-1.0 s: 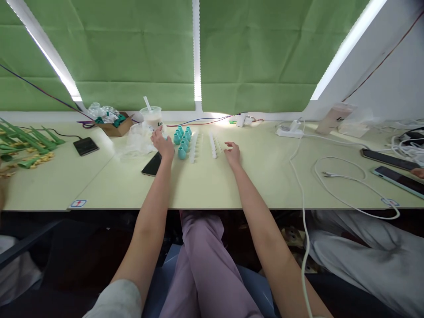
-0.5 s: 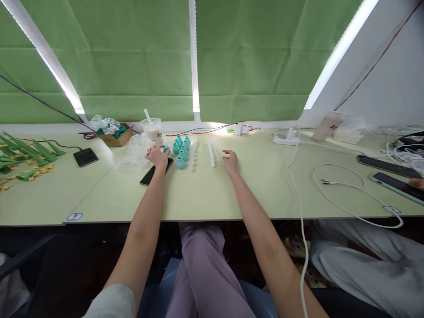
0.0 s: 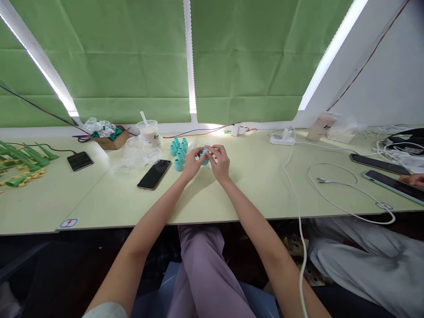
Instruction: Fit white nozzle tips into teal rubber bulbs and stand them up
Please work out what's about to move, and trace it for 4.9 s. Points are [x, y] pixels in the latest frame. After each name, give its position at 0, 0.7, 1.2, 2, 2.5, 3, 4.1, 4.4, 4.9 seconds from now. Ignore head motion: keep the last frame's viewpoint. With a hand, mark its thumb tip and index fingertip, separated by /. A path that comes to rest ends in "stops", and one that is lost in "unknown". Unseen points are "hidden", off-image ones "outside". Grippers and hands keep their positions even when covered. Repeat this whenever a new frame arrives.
teal rubber bulb: [205, 158] [206, 161] [204, 157] [163, 149] [165, 150] [167, 149] [190, 150] [179, 151] [165, 153]
translucent white nozzle tip: [207, 150] [210, 153] [210, 153] [165, 142] [166, 142] [168, 142] [195, 149] [205, 143] [189, 172]
left hand: [206, 153]/[207, 149] [209, 158]/[210, 161] [208, 158]/[209, 154] [166, 143]/[168, 146] [168, 144]/[170, 146] [170, 145]/[171, 144] [194, 151]/[191, 150] [186, 146]/[183, 150] [164, 144]/[163, 149]
right hand: [209, 152]/[204, 147] [213, 152]/[212, 153] [217, 150]/[214, 152] [198, 166]/[197, 167] [200, 159]/[198, 162] [200, 162]/[199, 163] [193, 150]/[193, 145] [204, 143]/[204, 138] [189, 176]/[187, 171]

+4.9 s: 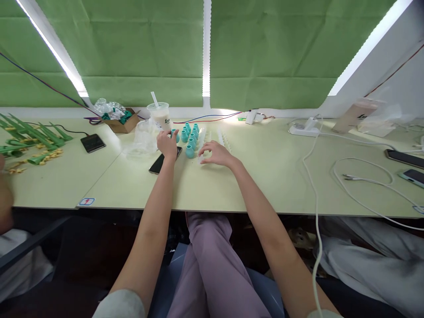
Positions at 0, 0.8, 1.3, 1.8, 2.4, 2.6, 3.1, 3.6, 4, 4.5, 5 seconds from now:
teal rubber bulb: [176, 138] [180, 141] stops
left hand: [175, 129]/[174, 134] [180, 135]/[176, 138] [183, 137]/[181, 137] [182, 138]/[180, 136] [178, 138]/[177, 139] [178, 138]/[177, 139] [178, 137]/[177, 139] [176, 134]/[176, 138] [169, 132]/[172, 135] [165, 138]/[170, 138] [166, 136]/[171, 137]
right hand: [201, 163]/[199, 158] [202, 161]/[198, 149] [196, 168]/[195, 165] [196, 163]/[194, 157] [201, 166]/[197, 164] [198, 167]/[199, 162] [199, 165]/[201, 159] [203, 150]/[203, 148] [251, 137]/[251, 136] [258, 141]/[256, 140] [239, 140]/[239, 139]

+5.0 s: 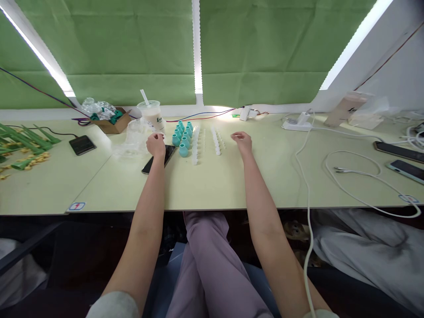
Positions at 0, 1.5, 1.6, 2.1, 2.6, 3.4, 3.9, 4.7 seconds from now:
left hand: [158, 136]/[164, 136] [208, 144]/[206, 140] [207, 144]/[205, 141] [206, 141]/[204, 141] [205, 140]/[203, 139] stops
right hand: [232, 137]/[233, 136] [225, 149]/[225, 148] [225, 146]/[224, 146] [205, 137]/[207, 138] stops

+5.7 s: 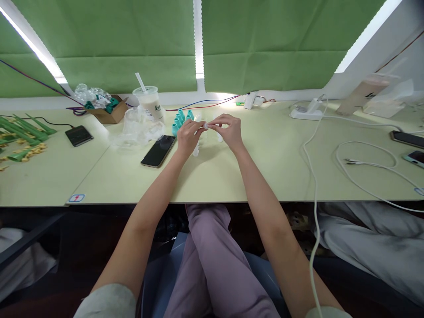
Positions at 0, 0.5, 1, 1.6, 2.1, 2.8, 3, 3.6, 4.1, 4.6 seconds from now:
small white plastic cap: [206, 126] [206, 125] [205, 125] [206, 125] [207, 127] [207, 128] [206, 127] [205, 126] [206, 125] [199, 120]
left hand: [206, 127]/[204, 124] [205, 125]/[204, 122] [205, 126]/[204, 122] [205, 127]/[205, 122] [206, 128]/[207, 122] [204, 129]/[206, 126] [203, 127]/[205, 124] [202, 125]/[204, 123] [203, 125]/[203, 122] [197, 121]/[200, 121]

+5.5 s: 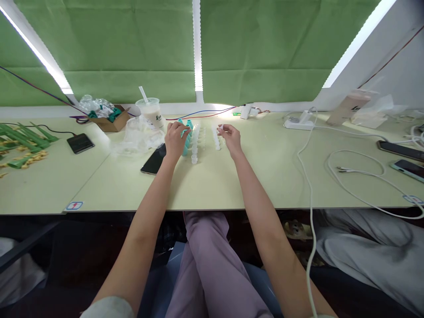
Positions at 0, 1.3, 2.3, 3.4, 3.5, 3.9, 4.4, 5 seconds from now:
translucent white nozzle tip: [194, 160] [196, 155] [203, 135] [205, 138] [205, 139] [205, 137] [201, 135] [205, 142]
small white plastic cap: [221, 129] [219, 131] [211, 134] [210, 137] [210, 138] [209, 136] [207, 135] [209, 142]
left hand: [189, 129]/[189, 129] [199, 159]/[198, 154] [203, 133]/[206, 126] [207, 140]/[209, 138] [206, 140]/[209, 139] [205, 138]/[210, 137] [206, 134]/[205, 137] [207, 146]/[205, 146]
right hand: [218, 126]/[218, 127] [216, 130]/[219, 129] [209, 131]/[212, 133] [209, 137]/[212, 136] [208, 139]/[211, 137] [207, 138]/[210, 137] [208, 137]/[209, 133] [211, 144]/[207, 142]

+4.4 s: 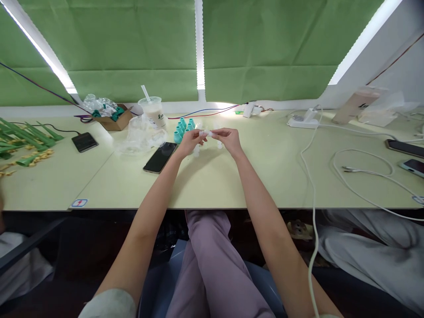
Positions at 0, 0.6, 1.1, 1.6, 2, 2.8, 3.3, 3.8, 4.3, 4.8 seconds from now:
small white plastic cap: [209, 133] [211, 140] [203, 131] [200, 131] [200, 132] [202, 133] stops
left hand: [208, 133]/[207, 136] [209, 145]/[207, 145] [199, 133]/[201, 127] [196, 134]/[197, 129] [198, 134]/[198, 129] [204, 136]/[203, 132] [205, 132]/[205, 130] stops
right hand: [210, 136]/[211, 132] [213, 143]/[209, 141] [212, 136]/[210, 131] [207, 147]/[205, 149] [208, 141]/[206, 145] [204, 132]/[202, 131] [205, 131]/[202, 130] [205, 131]/[206, 124] [204, 133]/[204, 131] [205, 133]/[205, 132]

